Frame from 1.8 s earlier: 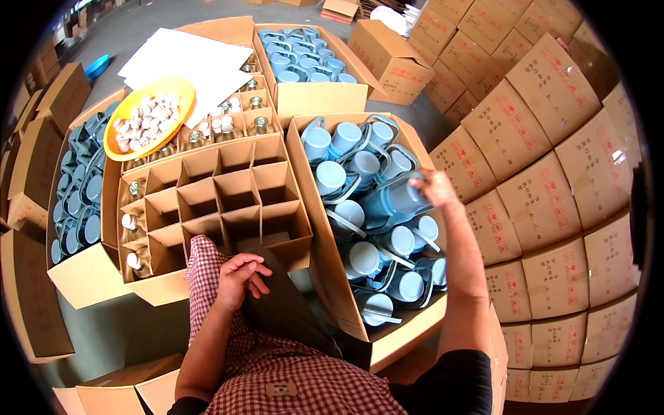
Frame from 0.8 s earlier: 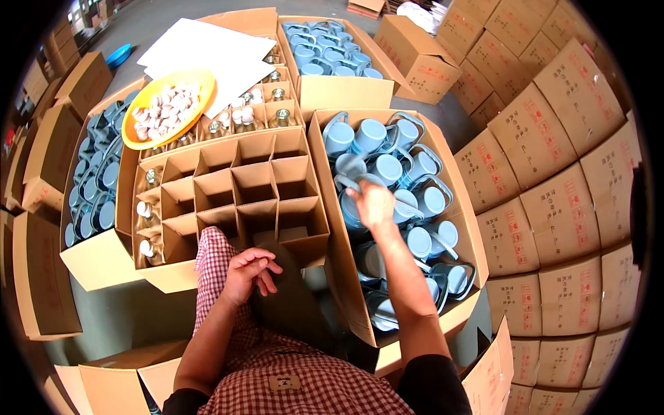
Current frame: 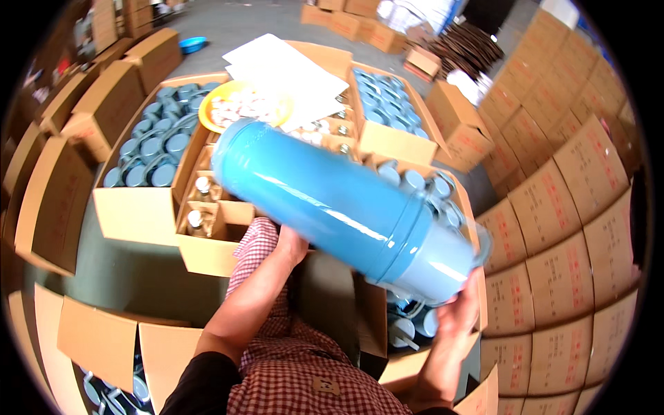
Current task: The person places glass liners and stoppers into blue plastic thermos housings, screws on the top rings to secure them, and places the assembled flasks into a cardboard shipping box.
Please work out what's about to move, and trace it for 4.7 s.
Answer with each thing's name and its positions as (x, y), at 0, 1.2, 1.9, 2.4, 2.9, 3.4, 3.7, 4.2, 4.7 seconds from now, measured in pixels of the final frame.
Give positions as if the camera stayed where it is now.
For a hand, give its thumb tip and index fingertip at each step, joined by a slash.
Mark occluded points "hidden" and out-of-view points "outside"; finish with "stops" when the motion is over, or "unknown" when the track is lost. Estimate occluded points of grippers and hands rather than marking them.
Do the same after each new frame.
blue thermos housing: (342, 212) (242, 254) (194, 234) (228, 227) stops
gray-blue screw-on ring cap: (234, 150) (222, 187) (170, 162) (161, 209) (150, 211) (140, 160) (139, 161) (178, 136) (227, 153)
silver glass liner with stopper: (198, 223) (198, 223) hidden hidden (181, 147) (235, 116) (230, 188) (228, 188) hidden
left hand: (297, 199)/(310, 196) (243, 245)/(254, 241) (164, 184)/(163, 162) (138, 217)/(151, 207) (162, 194)/(177, 183) (177, 120)/(195, 116) (170, 149)/(189, 153) (146, 138)/(147, 133) (205, 164)/(222, 158)
right hand: (479, 270)/(460, 271) (245, 171)/(239, 146) (200, 136)/(188, 144) (188, 232)/(183, 221) (175, 128)/(159, 96) (272, 69)/(266, 49) (249, 178)/(227, 162) (228, 184)/(238, 169) (286, 119)/(269, 124)

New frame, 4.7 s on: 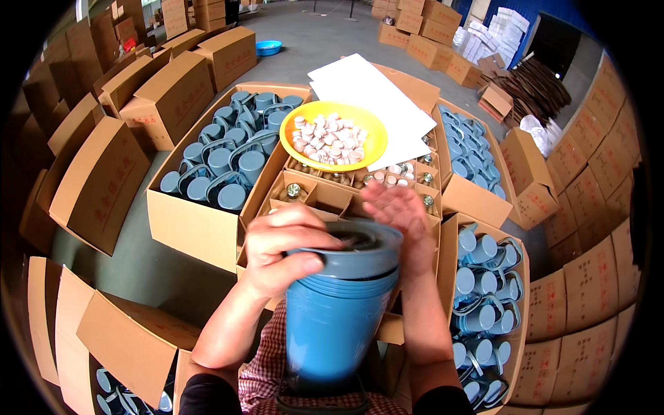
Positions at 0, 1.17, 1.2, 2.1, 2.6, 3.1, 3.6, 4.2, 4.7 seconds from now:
blue thermos housing: (336, 322) (326, 335) (328, 333) (340, 317) (347, 322) (359, 336) (376, 355) (335, 313) (366, 315)
gray-blue screw-on ring cap: (348, 247) (332, 263) (335, 261) (352, 258) (372, 254) (372, 283) (428, 313) (329, 226) (443, 251)
left hand: (322, 266)/(335, 242) (338, 312)/(320, 269) (341, 313)/(323, 268) (334, 281)/(325, 260) (381, 272)/(377, 257) (298, 226)/(319, 227) (346, 307)/(349, 322) (289, 291)/(307, 291) (386, 312)/(394, 319)
right hand: (418, 206)/(388, 197) (394, 253)/(368, 260) (398, 251)/(369, 257) (423, 234)/(359, 217) (411, 216)/(374, 222) (410, 271)/(382, 258) (425, 321)/(429, 293) (382, 405)/(382, 397) (450, 297)/(456, 299)

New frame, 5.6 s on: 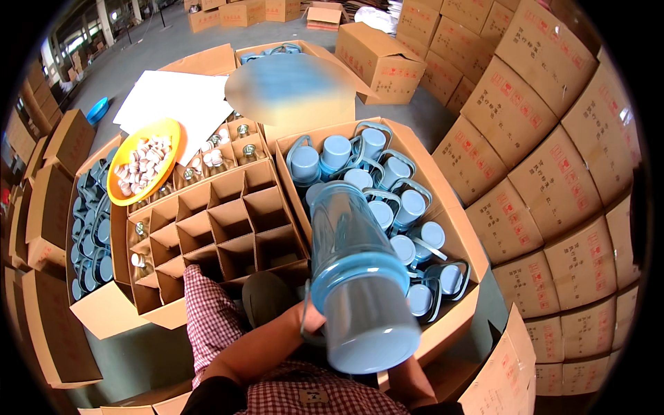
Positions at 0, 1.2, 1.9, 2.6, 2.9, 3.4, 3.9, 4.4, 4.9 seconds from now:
blue thermos housing: (355, 272) (422, 240) (387, 223) (369, 216) stops
blue thermos housing: (371, 143) (371, 143) (371, 143) (371, 143) (371, 143) (371, 143) (371, 143) (376, 141) (355, 114)
blue thermos housing: (394, 171) (394, 171) (394, 171) (394, 171) (395, 174) (385, 187) (383, 178) hidden hidden
gray-blue screw-on ring cap: (336, 195) (352, 236) (332, 246) hidden hidden hidden hidden hidden hidden
left hand: (338, 268)/(353, 272) (322, 209)/(329, 208) (314, 219)/(313, 213) (316, 232)/(314, 221) (323, 241)/(320, 225) (322, 245)/(319, 231) (325, 246)/(321, 233) (333, 247)/(331, 235) (325, 228)/(321, 221)
right hand: (379, 286)/(379, 273) (463, 267)/(467, 254) (420, 239)/(426, 229) (397, 202)/(397, 197) (402, 165)/(409, 146) (387, 180)/(394, 175) (388, 175)/(385, 163) (379, 161)/(375, 159) (383, 71)/(396, 69)

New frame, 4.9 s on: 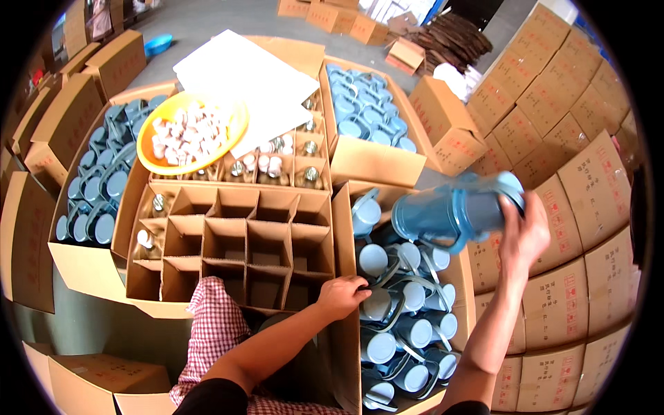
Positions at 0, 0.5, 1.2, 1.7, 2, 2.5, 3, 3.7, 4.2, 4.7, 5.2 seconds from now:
blue thermos housing: (454, 213) (253, 270) (192, 331) (179, 314) (210, 308) stops
gray-blue screw-on ring cap: (400, 217) (224, 169) (145, 291) (103, 270) (79, 219) (118, 262) (107, 268) (102, 236) (117, 218) (30, 171) (86, 227)
silver glass liner with stopper: (147, 244) (147, 244) (147, 244) hidden hidden hidden (122, 206) (155, 199) (167, 197) (77, 188) (124, 223)
left hand: (368, 295)/(365, 285) (223, 251)/(237, 252) (119, 239)/(165, 221) (88, 280)/(96, 261) (47, 227)/(62, 209) (100, 273)/(115, 259) (114, 267)/(120, 251) (105, 239)/(118, 220) (105, 234)/(123, 217) (29, 170)/(38, 146) (66, 176)/(99, 142)
right hand: (508, 198)/(518, 203) (303, 403)/(309, 393) (131, 335)/(123, 288) (139, 192)/(118, 198) (148, 250)/(142, 235) (158, 251)/(149, 240) (106, 192)/(98, 139) (186, 157)/(200, 129) (214, 158)/(222, 135) (154, 186)/(142, 151) (206, 195)/(185, 177)

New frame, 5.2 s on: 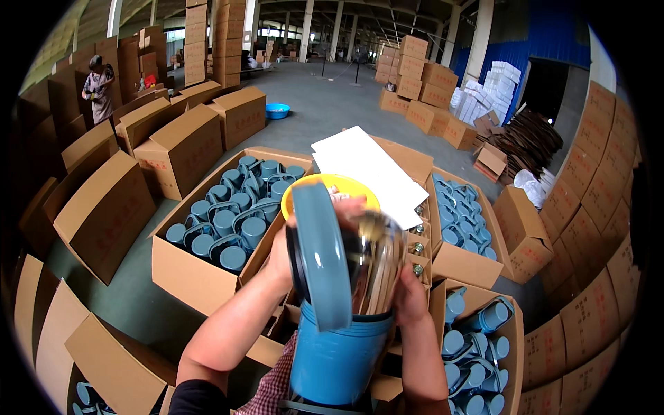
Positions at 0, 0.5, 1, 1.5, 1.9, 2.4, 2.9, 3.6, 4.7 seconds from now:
gray-blue screw-on ring cap: (319, 256) (296, 240) (313, 241) (366, 228) (334, 291) (350, 315) (345, 316) (366, 316) (367, 318)
silver glass liner with stopper: (368, 265) (345, 317) (342, 320) (342, 320) (342, 320) hidden hidden hidden hidden
left hand: (318, 217)/(348, 208) (260, 222)/(273, 217) (262, 219)/(284, 220) (364, 271)/(373, 247) (300, 290)/(314, 285) (329, 367)/(334, 317) (338, 349)/(332, 319) (358, 325)/(351, 317) (317, 283)/(341, 288)
right hand: (407, 263)/(375, 249) (368, 320)/(345, 299) (345, 290)/(343, 275) (392, 221)/(363, 222) (394, 266)/(376, 260) (419, 305)/(387, 309) (399, 306)/(378, 306) (427, 302)/(387, 290) (400, 308)/(385, 304)

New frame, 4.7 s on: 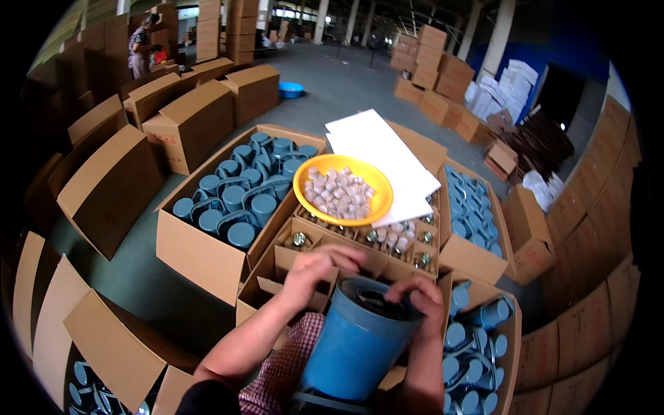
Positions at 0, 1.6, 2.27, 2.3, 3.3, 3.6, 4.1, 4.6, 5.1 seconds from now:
blue thermos housing: (358, 344) (360, 350) (394, 339) (412, 337) (483, 306) (470, 305) (474, 308) stops
blue thermos housing: (491, 313) (491, 313) (491, 313) (491, 313) (491, 313) (491, 313) (489, 315) (524, 300) (404, 310)
gray-blue screw-on ring cap: (379, 302) (380, 281) (387, 263) (402, 261) hidden hidden hidden hidden hidden
left hand: (331, 263)/(354, 269) (320, 335)/(329, 331) (358, 318)/(365, 326) (370, 315)/(377, 324) (401, 382)/(407, 375) (403, 388)/(408, 382) (409, 387)/(414, 381) (410, 386)/(414, 380) (361, 291)/(381, 293)
right hand: (413, 294)/(398, 289) (388, 384)/(416, 344) outside (449, 410)/(444, 412) (493, 295)/(499, 294) (470, 300)/(476, 296) (487, 319)/(498, 311) (549, 289)/(554, 293) (399, 410)/(416, 399)

